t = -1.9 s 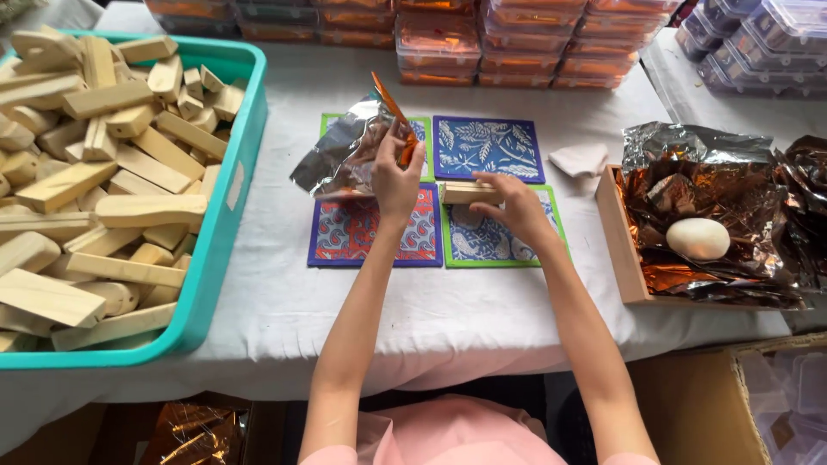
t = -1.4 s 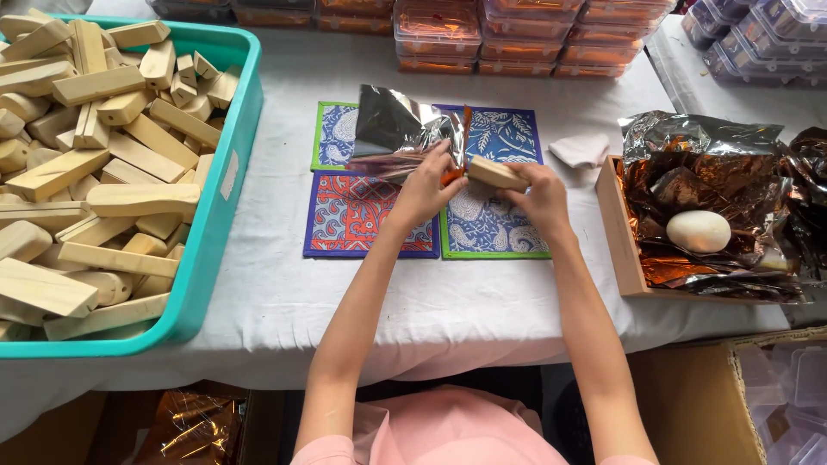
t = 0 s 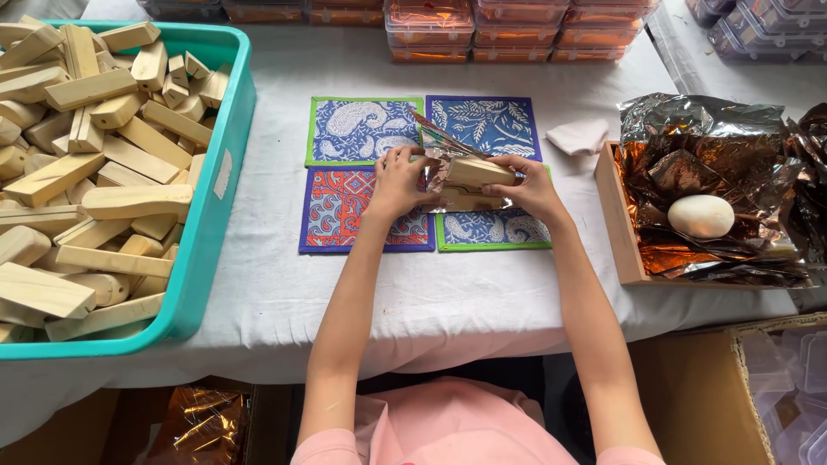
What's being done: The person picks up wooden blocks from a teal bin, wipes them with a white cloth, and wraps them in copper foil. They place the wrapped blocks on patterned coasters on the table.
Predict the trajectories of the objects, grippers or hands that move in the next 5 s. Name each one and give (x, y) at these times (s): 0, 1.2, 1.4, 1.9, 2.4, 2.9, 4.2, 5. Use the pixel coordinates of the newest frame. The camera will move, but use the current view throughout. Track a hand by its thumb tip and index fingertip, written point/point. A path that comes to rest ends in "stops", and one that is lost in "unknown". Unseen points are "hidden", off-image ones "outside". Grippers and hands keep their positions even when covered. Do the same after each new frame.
copper foil sheet: (455, 165) (463, 156) (458, 153) (453, 152) (449, 149) (453, 149) (465, 145) (471, 156)
left hand: (444, 207)/(434, 159) (465, 205)/(457, 168) (461, 205)/(460, 168) (472, 219)/(464, 195) (474, 202)/(467, 193) (475, 203)/(468, 173) (472, 199)/(469, 180) (475, 188)/(474, 180)

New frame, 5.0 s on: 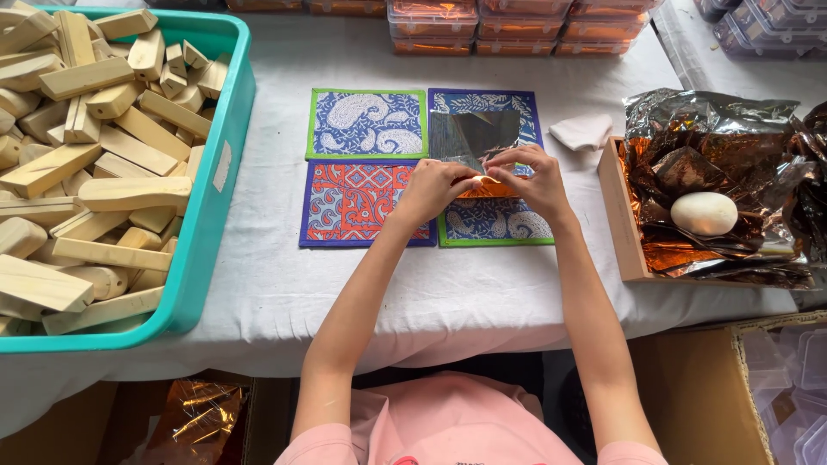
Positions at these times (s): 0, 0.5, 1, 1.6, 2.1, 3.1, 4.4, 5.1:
copper foil sheet: (474, 150) (472, 154) (474, 148) (470, 158) (472, 161) (474, 172) (501, 149) (507, 152)
left hand: (478, 183)/(477, 174) (471, 171)/(468, 172) (471, 181)/(461, 166) (462, 196)/(460, 169) (467, 194)/(457, 170) (463, 179)/(445, 175) (486, 165)/(483, 162) (488, 166)/(507, 176)
right hand: (489, 175)/(490, 161) (482, 187)/(482, 166) (482, 185)/(478, 166) (483, 176)/(484, 167) (480, 201)/(481, 169) (487, 173)/(494, 171) (515, 157)/(505, 140) (525, 149)/(515, 144)

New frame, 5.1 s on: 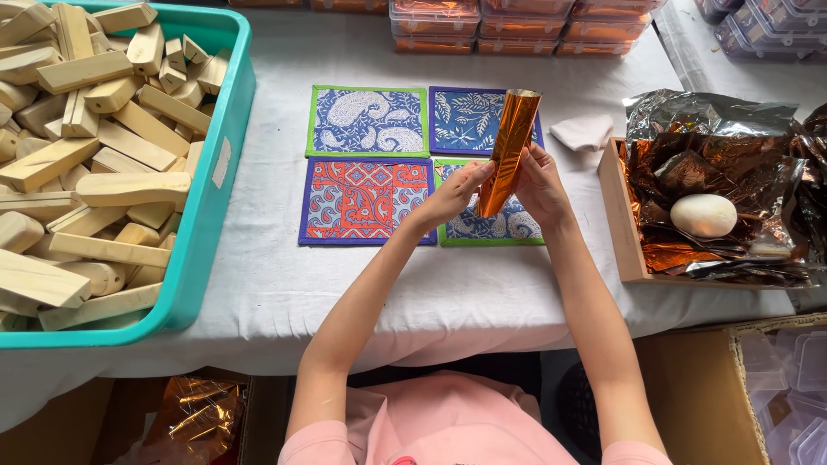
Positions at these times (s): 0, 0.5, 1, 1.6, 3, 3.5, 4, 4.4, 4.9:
copper foil sheet: (508, 152) (469, 175) (472, 183) (481, 182) (473, 146) (423, 120) (367, 129) stops
left hand: (488, 166)/(507, 176) (453, 142)/(447, 119) (468, 177)/(463, 170) (476, 197)/(468, 175) (459, 170)/(451, 137) (425, 143)/(403, 117) (381, 144)/(354, 145) (380, 145)/(349, 134) (441, 143)/(439, 133)
right hand: (525, 150)/(515, 144) (484, 175)/(482, 167) (482, 176)/(482, 166) (488, 170)/(489, 163) (547, 139)/(538, 128) (540, 134)/(535, 140) (523, 142)/(523, 141) (518, 146)/(518, 143) (519, 159)/(544, 138)

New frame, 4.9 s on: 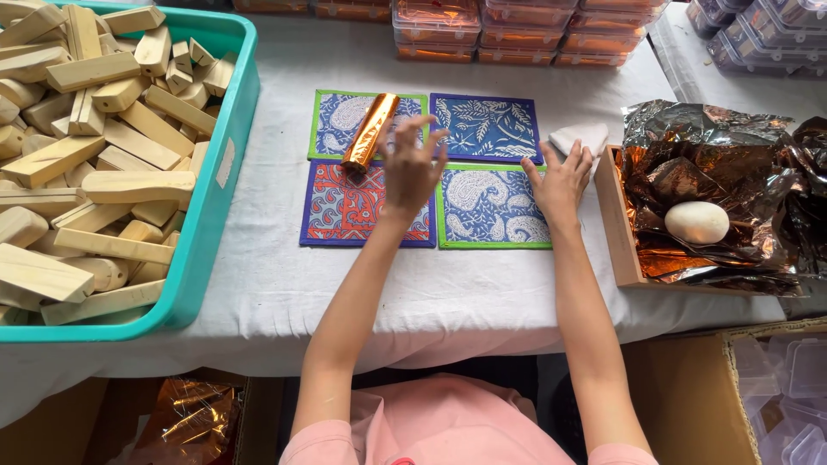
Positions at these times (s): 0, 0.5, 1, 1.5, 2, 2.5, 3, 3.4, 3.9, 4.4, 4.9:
white cloth: (578, 139) (526, 121) (477, 180) (479, 175) (478, 174) (479, 172) (478, 173) (477, 174) (492, 166) (558, 143) (578, 122)
wooden block: hidden hidden hidden hidden hidden hidden hidden hidden (176, 91) (456, 137) (453, 145)
left hand: (445, 144)/(443, 134) (474, 172)/(466, 148) (466, 165)/(452, 164) (344, 34)/(336, 51) (167, 142)/(165, 98) (170, 153)/(157, 117) (164, 109)/(167, 101) (163, 120)/(165, 98) (142, 90)/(146, 97) (441, 157)/(440, 134) (464, 151)/(451, 132)
right hand: (521, 161)/(546, 141) (528, 147)/(544, 127) (500, 173)/(500, 146) (502, 163)/(496, 154) (498, 167)/(491, 160) (497, 166)/(492, 160) (496, 168)/(490, 160) (496, 170)/(490, 163) (508, 168)/(506, 143) (562, 146)/(579, 118) (541, 148)/(574, 109)

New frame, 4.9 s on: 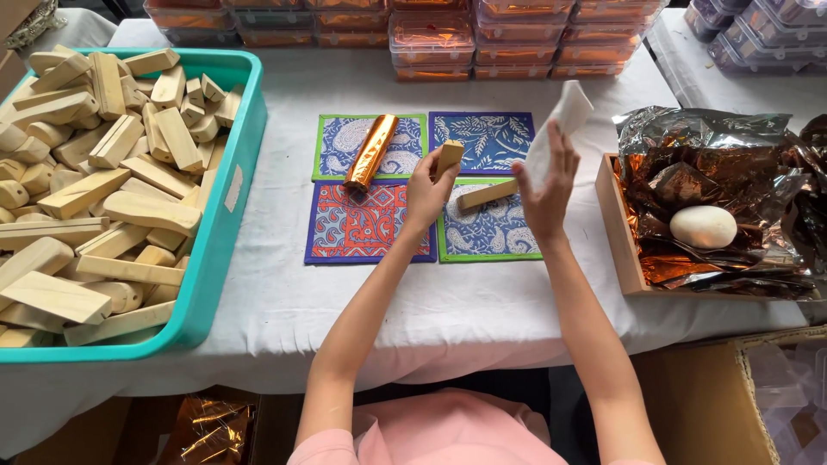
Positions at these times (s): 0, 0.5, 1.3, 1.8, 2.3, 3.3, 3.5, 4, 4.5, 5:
white cloth: (556, 133) (472, 172) (481, 177) (481, 171) (469, 178) (503, 181) (489, 194) (510, 186) (499, 180) (511, 173)
wooden block: (447, 160) (472, 187) (442, 172) (443, 173) (464, 178) (509, 188) (478, 158) (502, 175) (507, 186) (512, 186)
left hand: (458, 165)/(445, 148) (484, 187)/(470, 168) (452, 167)/(437, 149) (455, 169)/(440, 153) (467, 190)/(459, 169) (508, 224)/(481, 149) (500, 208)/(460, 143) (477, 184)/(477, 158) (511, 226)/(487, 153) (505, 215)/(483, 156)
right hand: (526, 160)/(556, 121) (490, 172)/(485, 150) (500, 166)/(510, 167) (499, 164)/(500, 155) (476, 173)/(486, 148) (527, 151)/(507, 149) (500, 161)/(486, 155) (532, 150)/(520, 151) (525, 153)/(504, 153) (528, 154)/(515, 142)

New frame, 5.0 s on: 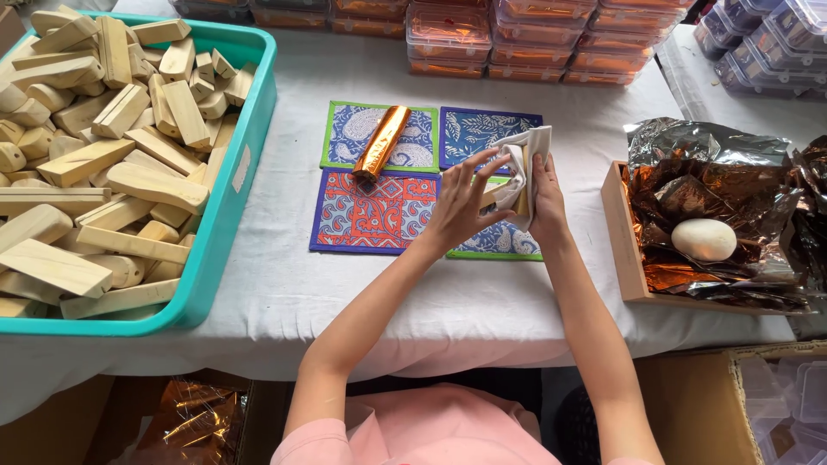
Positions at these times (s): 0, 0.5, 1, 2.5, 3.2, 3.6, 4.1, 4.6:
white cloth: (522, 174) (508, 175) (509, 176) (491, 183) (522, 164) (490, 179) (519, 171) (510, 169)
wooden block: (523, 187) (514, 162) (507, 166) (488, 157) (527, 194) (499, 160) (509, 173) (515, 191)
left hand: (515, 216)/(500, 156) (519, 214)/(518, 163) (517, 209)/(488, 143) (499, 198)/(446, 126) (520, 226)/(505, 154) (495, 194)/(457, 132) (481, 177)/(483, 154) (508, 225)/(496, 154)
right hand: (541, 157)/(528, 144) (532, 161)/(507, 154) (526, 158)/(505, 158) (498, 172)/(490, 157) (548, 157)/(529, 152) (502, 168)/(493, 157) (533, 158)/(519, 159) (537, 160)/(518, 154)

